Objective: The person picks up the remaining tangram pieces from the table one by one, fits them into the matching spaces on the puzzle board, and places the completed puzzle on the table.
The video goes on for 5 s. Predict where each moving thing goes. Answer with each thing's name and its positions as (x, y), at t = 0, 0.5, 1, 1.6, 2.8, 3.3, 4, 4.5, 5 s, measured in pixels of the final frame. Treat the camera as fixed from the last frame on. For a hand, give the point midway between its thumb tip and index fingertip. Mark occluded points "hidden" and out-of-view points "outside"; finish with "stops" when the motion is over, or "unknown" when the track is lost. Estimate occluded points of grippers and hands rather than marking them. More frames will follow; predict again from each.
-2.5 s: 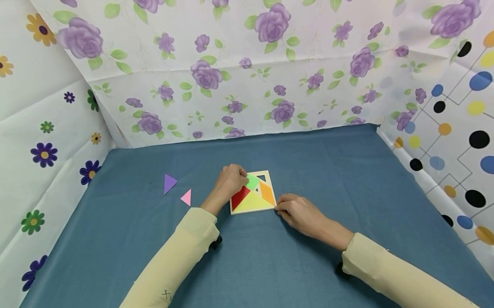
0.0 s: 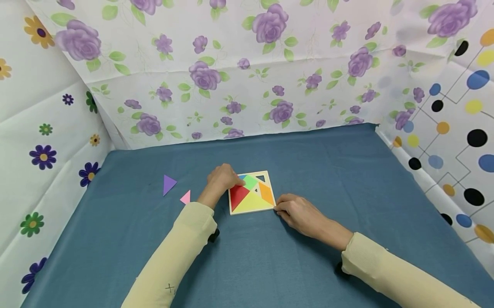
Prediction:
left hand: (238, 182) (237, 181) (237, 181) (237, 181) (234, 175) (222, 173) (207, 183) (197, 187) (189, 193)

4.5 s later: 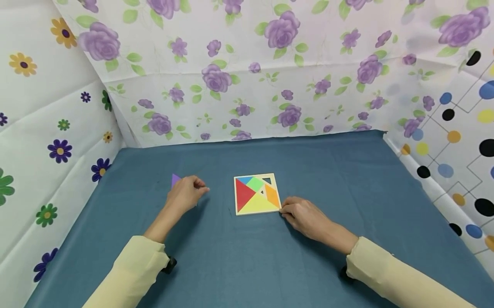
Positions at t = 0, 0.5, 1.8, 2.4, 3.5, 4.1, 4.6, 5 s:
left hand: (205, 186) (197, 192) (194, 196) (194, 196) (192, 196) (192, 193) (194, 192) (200, 192)

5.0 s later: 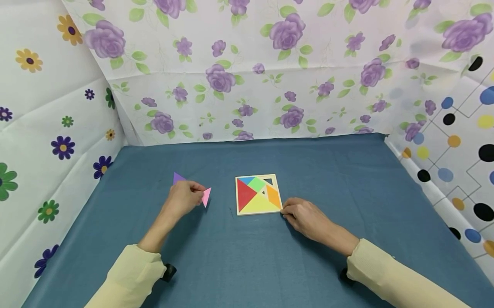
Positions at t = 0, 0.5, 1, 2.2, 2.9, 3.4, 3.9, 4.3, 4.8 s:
small pink triangle piece: (206, 197) (214, 195) (221, 194) (239, 190) (250, 188) (253, 187) (258, 187) (260, 187) (262, 189)
left hand: (202, 192) (210, 191) (217, 189) (236, 185) (247, 184) (249, 183) (254, 184) (256, 184) (258, 185)

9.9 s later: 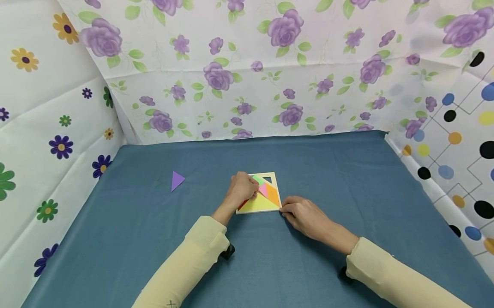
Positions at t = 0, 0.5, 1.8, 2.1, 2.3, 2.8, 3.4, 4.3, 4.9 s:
left hand: (256, 187) (255, 187) (252, 189) (252, 188) (253, 185) (246, 183) (236, 185) (212, 181) (198, 178)

